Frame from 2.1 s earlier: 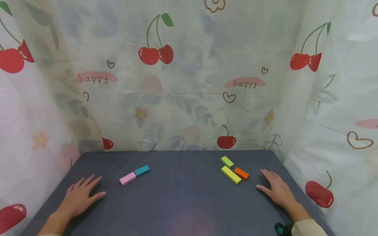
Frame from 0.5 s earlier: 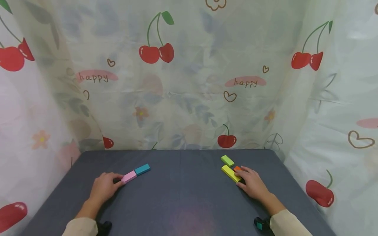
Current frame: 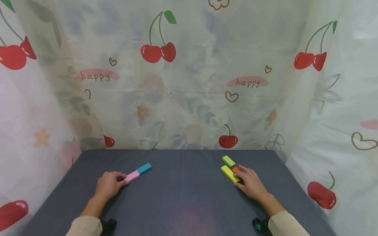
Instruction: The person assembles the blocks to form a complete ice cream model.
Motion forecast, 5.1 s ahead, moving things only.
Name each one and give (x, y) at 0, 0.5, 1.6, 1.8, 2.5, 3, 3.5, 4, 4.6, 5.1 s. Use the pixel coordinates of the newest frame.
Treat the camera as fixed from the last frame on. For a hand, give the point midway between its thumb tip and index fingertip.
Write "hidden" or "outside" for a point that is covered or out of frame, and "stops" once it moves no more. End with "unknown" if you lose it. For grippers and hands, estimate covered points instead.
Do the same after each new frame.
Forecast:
pink block: (132, 177) (140, 177) (152, 177) (154, 177) (162, 177) (168, 177) (175, 177) (181, 177) (189, 179) (190, 180)
long yellow block: (230, 174) (226, 175) (214, 178) (212, 179) (204, 182) (200, 183) (196, 186) (193, 188) (191, 194) (191, 195)
left hand: (130, 177) (138, 178) (150, 177) (152, 177) (159, 177) (165, 177) (172, 177) (178, 177) (185, 178) (186, 178)
right hand: (232, 177) (226, 179) (215, 181) (213, 183) (204, 186) (200, 187) (197, 190) (194, 192) (192, 197) (191, 199)

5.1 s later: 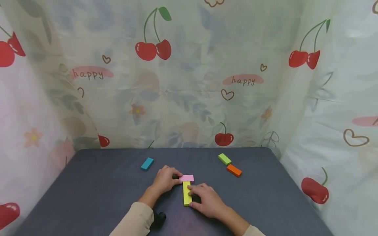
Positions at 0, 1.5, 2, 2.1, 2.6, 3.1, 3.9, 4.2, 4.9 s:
lime green block: (224, 159) (224, 159) (224, 159) (224, 159) (224, 159) (223, 159) (212, 161) (209, 161) (200, 165)
left hand: (182, 176) (189, 190) stops
right hand: (188, 197) (211, 183) (217, 173) (217, 170) (221, 160) (220, 162) (210, 164) (207, 165) (199, 169)

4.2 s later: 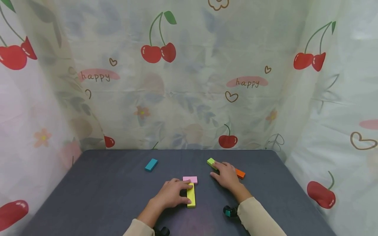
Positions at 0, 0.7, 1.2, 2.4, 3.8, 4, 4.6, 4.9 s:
lime green block: (213, 163) (204, 167) (198, 169) (191, 172) stops
right hand: (211, 167) (202, 170) (198, 172) (193, 174) (198, 169) (202, 169) (219, 171) (227, 171)

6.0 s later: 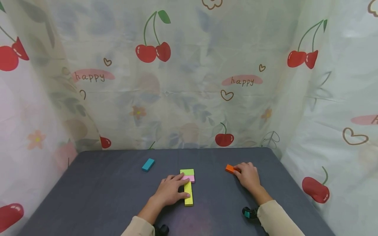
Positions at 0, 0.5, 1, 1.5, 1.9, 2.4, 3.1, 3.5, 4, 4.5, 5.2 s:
orange block: (231, 169) (220, 168) (207, 169) (201, 170) (200, 169) (198, 168) (193, 166) (189, 166) stops
right hand: (232, 167) (221, 166) (210, 167) (204, 168) (203, 168) (201, 166) (196, 165) (192, 164) (190, 165) (189, 166) (188, 172)

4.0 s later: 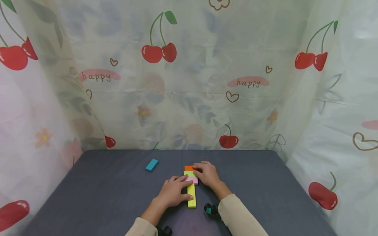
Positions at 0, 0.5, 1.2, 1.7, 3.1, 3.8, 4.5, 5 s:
teal block: (152, 165) (152, 165) (152, 165) (152, 165) (152, 165) (153, 164) (167, 161) (178, 162)
right hand: (193, 166) (193, 167) (192, 174) (191, 179) stops

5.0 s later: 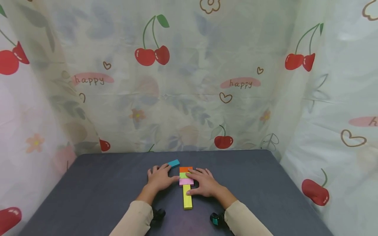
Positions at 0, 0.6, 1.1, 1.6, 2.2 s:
teal block: (173, 163) (182, 163) (185, 163) stops
left hand: (175, 169) (183, 170) (186, 171) stops

